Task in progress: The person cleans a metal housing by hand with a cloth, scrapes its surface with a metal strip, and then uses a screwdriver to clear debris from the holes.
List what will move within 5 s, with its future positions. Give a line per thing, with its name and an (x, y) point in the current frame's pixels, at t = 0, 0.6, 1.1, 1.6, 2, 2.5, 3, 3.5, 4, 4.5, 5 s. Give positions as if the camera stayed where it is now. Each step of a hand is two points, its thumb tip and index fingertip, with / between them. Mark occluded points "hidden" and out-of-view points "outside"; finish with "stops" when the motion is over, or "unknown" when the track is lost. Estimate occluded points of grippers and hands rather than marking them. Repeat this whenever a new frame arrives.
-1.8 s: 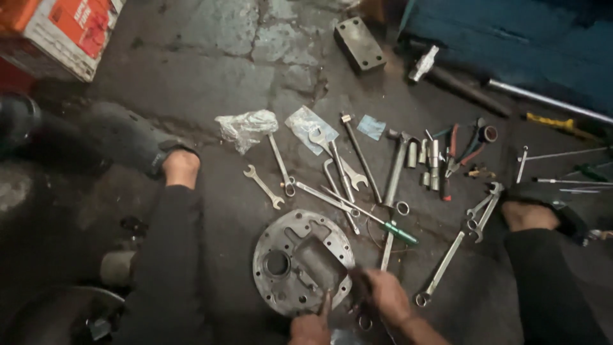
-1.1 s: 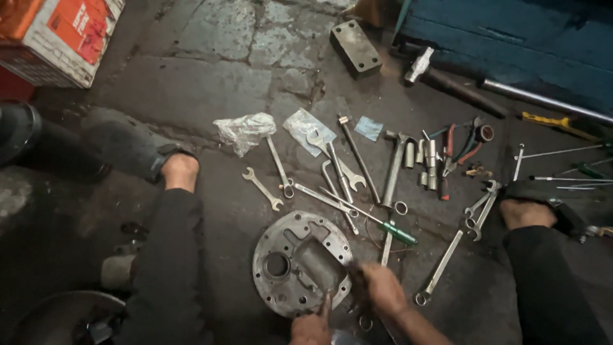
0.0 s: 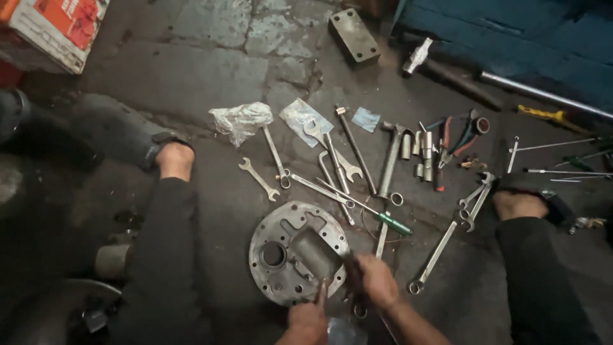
dark cloth: hidden hidden hidden hidden hidden hidden hidden (324, 332) (327, 306) (353, 249) (338, 261)
metal strip with yellow end: (352, 273) (357, 271) (357, 270) (347, 280) (350, 278) (336, 301) (339, 302) (353, 258) (341, 263) (301, 233) (260, 243)
left hand: (320, 324)/(320, 278) (322, 322)/(321, 278) (322, 325)/(322, 279) (323, 318)/(321, 277) (318, 315)/(321, 280) (319, 317)/(319, 280) (322, 319)/(321, 275) (331, 318)/(319, 292) (340, 267)/(331, 272) (311, 233)/(319, 240) (268, 239)/(267, 247)
right hand: (360, 265)/(356, 259) (361, 263)/(356, 259) (356, 273)/(353, 264) (351, 277)/(350, 269) (355, 277)/(353, 267) (344, 292)/(342, 279) (336, 297)/(336, 281) (350, 261)/(342, 268) (341, 275)/(338, 276) (355, 251)/(358, 237) (338, 270)/(345, 253)

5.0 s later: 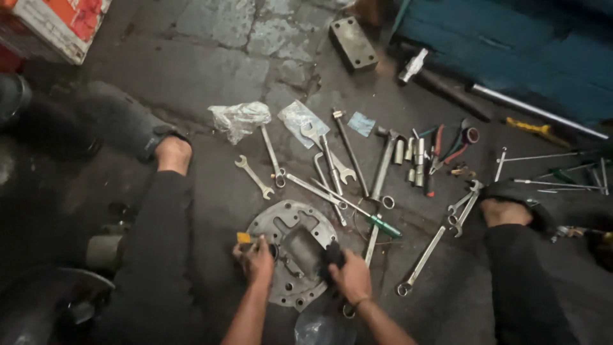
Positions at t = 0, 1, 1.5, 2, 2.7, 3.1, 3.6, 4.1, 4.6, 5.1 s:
dark cloth: (331, 259) (313, 286) (346, 269) (333, 284) (307, 248) (321, 240) (311, 214) (322, 225) (312, 227) (319, 293)
metal strip with yellow end: (255, 240) (254, 232) (254, 233) (254, 239) (259, 237) (256, 238) (261, 242) (259, 242) (262, 242) (309, 241)
left hand: (263, 235)/(261, 243) (265, 231)/(249, 239) (262, 232)/(250, 239) (263, 234)/(249, 242) (267, 235)/(252, 243) (265, 236)/(263, 242) (270, 239)/(264, 247) (266, 240)/(260, 249) (267, 239)/(266, 248) (315, 239)/(309, 241)
right hand: (331, 267)/(339, 251) (323, 297)/(327, 277) (352, 274)/(361, 262) (336, 286)/(335, 274) (319, 267)/(314, 258) (325, 254)/(330, 252) (317, 229)/(311, 215) (323, 240)/(329, 225) (314, 238)/(317, 223) (336, 283)/(329, 270)

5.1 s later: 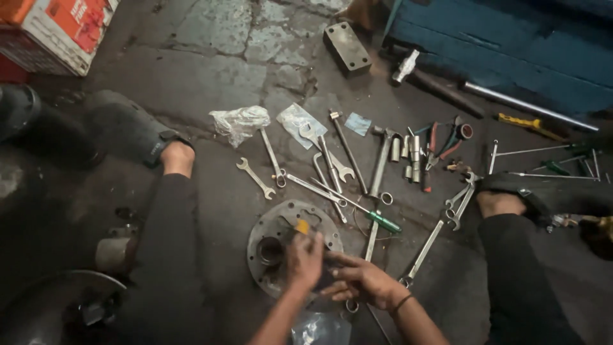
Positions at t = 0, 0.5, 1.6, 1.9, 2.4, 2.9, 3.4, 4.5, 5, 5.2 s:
round metal housing: (295, 251) (299, 255) (307, 244) stops
dark cloth: (319, 287) (312, 336) (298, 309) (310, 312) (311, 315) (311, 317) stops
metal strip with yellow end: (307, 237) (347, 298) (373, 260) (370, 258) (369, 262) (358, 265) (351, 269) (360, 263) stops
left hand: (313, 234)/(308, 237) (335, 314)/(330, 310) (294, 281)/(281, 298) (308, 280)/(298, 297) (310, 286)/(299, 301) (310, 284)/(299, 298) (316, 284)/(303, 299) (317, 285)/(295, 298) stops
right hand: (335, 275)/(328, 263) (352, 293)/(349, 290) (364, 260)/(372, 256) (363, 256)/(369, 252) (360, 263)/(363, 260) (352, 263)/(357, 258) (348, 271)/(347, 263) (349, 266)/(360, 269) stops

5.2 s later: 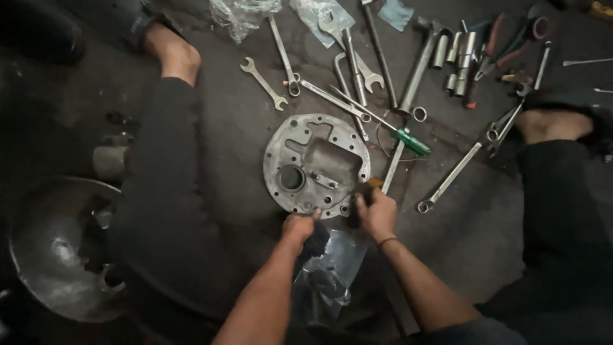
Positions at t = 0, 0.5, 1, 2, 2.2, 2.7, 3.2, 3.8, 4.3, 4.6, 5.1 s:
metal strip with yellow end: (367, 193) (370, 193) (352, 194) (346, 194) (349, 190) (349, 193) (345, 201) (342, 204) (356, 199) (359, 198) (368, 194)
right hand: (354, 197)/(365, 198) (356, 197)/(365, 193) (351, 202)/(357, 194) (351, 203)/(346, 189) (355, 201)/(350, 185) (353, 208)/(351, 189) (352, 209)/(347, 189) (349, 211)/(347, 192) (361, 205)/(365, 196) (359, 202)/(368, 196) (361, 201)/(372, 198)

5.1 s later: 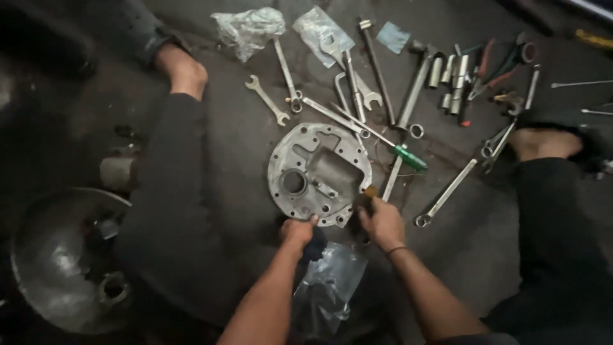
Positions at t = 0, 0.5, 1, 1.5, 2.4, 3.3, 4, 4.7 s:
round metal housing: (319, 175) (319, 173) (322, 175) (319, 173) (306, 179) (311, 173) stops
dark cloth: (314, 246) (318, 243) (319, 241) (316, 240) (335, 179) (309, 251) (310, 257) (309, 263)
metal strip with yellow end: (366, 201) (363, 222) (363, 219) (382, 231) stops
green-handled screwdriver: (391, 146) (391, 146) (391, 146) (394, 138) (403, 292) (392, 262) (384, 230) (385, 237)
left hand: (317, 216)/(295, 226) (317, 216)/(294, 225) (318, 217)/(297, 226) (319, 217)/(296, 220) (317, 140)/(305, 160) (325, 233)/(311, 222) (318, 240)/(308, 220) (313, 246)/(309, 222)
right hand: (360, 208)/(370, 206) (358, 266)/(360, 254) (368, 219)/(369, 217) (408, 169)/(418, 143) (408, 297)/(420, 276) (427, 278)/(408, 238) (397, 210)/(410, 210) (409, 231)/(398, 212)

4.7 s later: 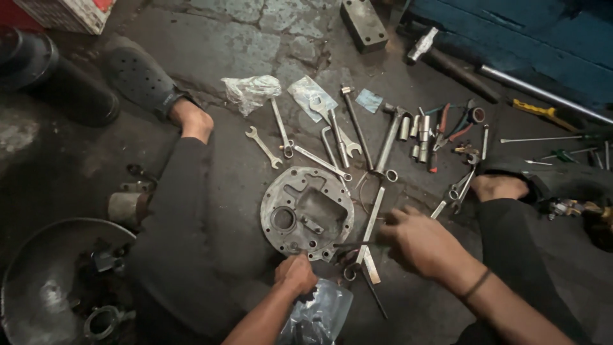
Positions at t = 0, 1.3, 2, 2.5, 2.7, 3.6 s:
round metal housing: (306, 214) (306, 200) (306, 199) (310, 217) (314, 209) (293, 206)
dark cloth: (306, 294) (309, 302) (313, 307) hidden hidden hidden
green-handled screwdriver: (373, 242) (323, 184) (318, 161) (324, 161) (328, 152) (324, 162)
left hand: (309, 277)/(304, 256) (313, 281)/(307, 267) (317, 289)/(314, 283) (212, 132)/(214, 133) (212, 127)/(213, 129) (194, 140)/(193, 141)
right hand: (392, 250)/(381, 234) (301, 138)/(313, 154) (297, 146)/(304, 157) (298, 149)/(305, 158) (298, 150)/(305, 158) (306, 154)/(319, 150)

